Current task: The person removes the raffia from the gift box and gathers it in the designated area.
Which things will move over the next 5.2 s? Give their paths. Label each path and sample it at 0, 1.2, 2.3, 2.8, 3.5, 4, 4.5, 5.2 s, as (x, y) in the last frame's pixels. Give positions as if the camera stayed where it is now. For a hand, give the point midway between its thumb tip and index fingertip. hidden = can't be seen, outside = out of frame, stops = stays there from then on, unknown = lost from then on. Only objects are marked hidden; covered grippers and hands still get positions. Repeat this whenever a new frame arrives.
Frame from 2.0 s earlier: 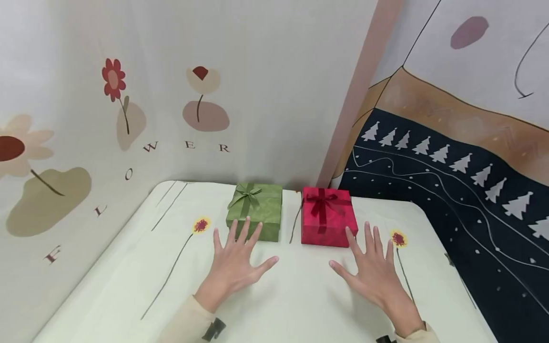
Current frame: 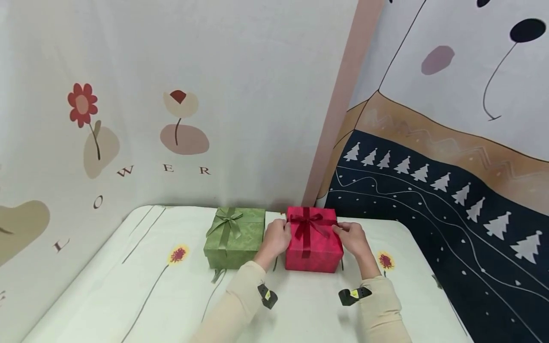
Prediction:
red gift box lid: (313, 230) (332, 261) (322, 315) (320, 323) (320, 323) (315, 311) stops
red raffia bunch: hidden (310, 238) (310, 238) (310, 238) (310, 238) (310, 238) (310, 238) (298, 239)
left hand: (281, 230) (285, 265) (277, 320) (275, 328) (277, 327) (286, 248) (285, 234) (286, 236)
right hand: (329, 226) (352, 271) (341, 329) (342, 333) (340, 331) (339, 281) (308, 236) (292, 245)

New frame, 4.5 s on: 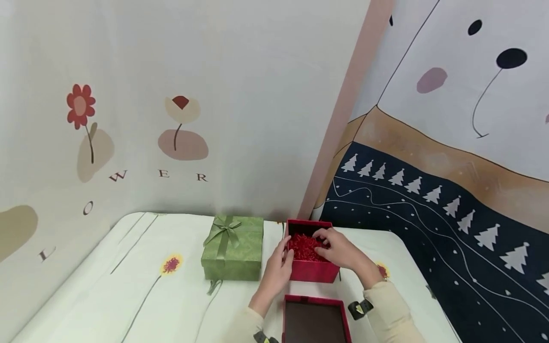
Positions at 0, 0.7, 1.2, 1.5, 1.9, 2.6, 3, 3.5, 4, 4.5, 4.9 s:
red raffia bunch: (306, 248) (297, 247) (298, 247) (300, 245) (302, 242) (356, 230) (363, 257) (362, 264) (363, 263) (361, 264) (371, 268)
right hand: (307, 245) (289, 254) (295, 253) unknown

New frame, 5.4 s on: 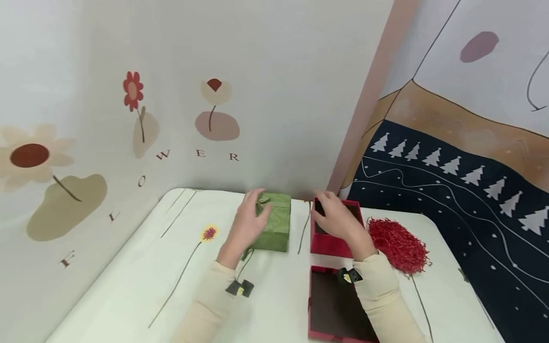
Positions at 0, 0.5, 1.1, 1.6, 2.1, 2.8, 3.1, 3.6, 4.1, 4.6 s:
green gift box lid: (270, 213) (265, 215) (265, 213) (265, 210) (265, 201) (264, 233) (259, 264) (254, 297) (256, 304) (256, 304)
left hand: (262, 196) (232, 210) (234, 212) (234, 209) (231, 199) (225, 236) (220, 270) (211, 296) (216, 309) (218, 311)
right hand: (306, 202) (285, 208) (282, 215) (280, 211) (282, 196) (291, 232) (286, 269) (281, 307) (278, 316) (278, 319)

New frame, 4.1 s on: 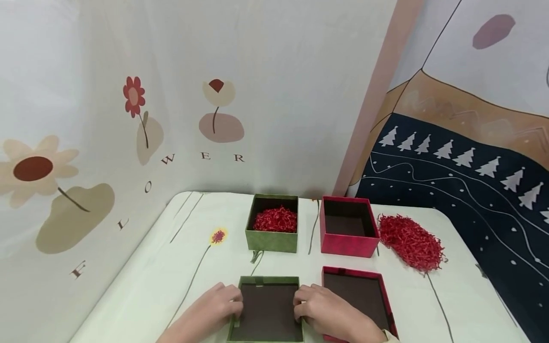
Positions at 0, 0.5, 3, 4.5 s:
red raffia bunch: (275, 220) (275, 220) hidden (222, 224)
right hand: (292, 322) (292, 325) (287, 217) (286, 219)

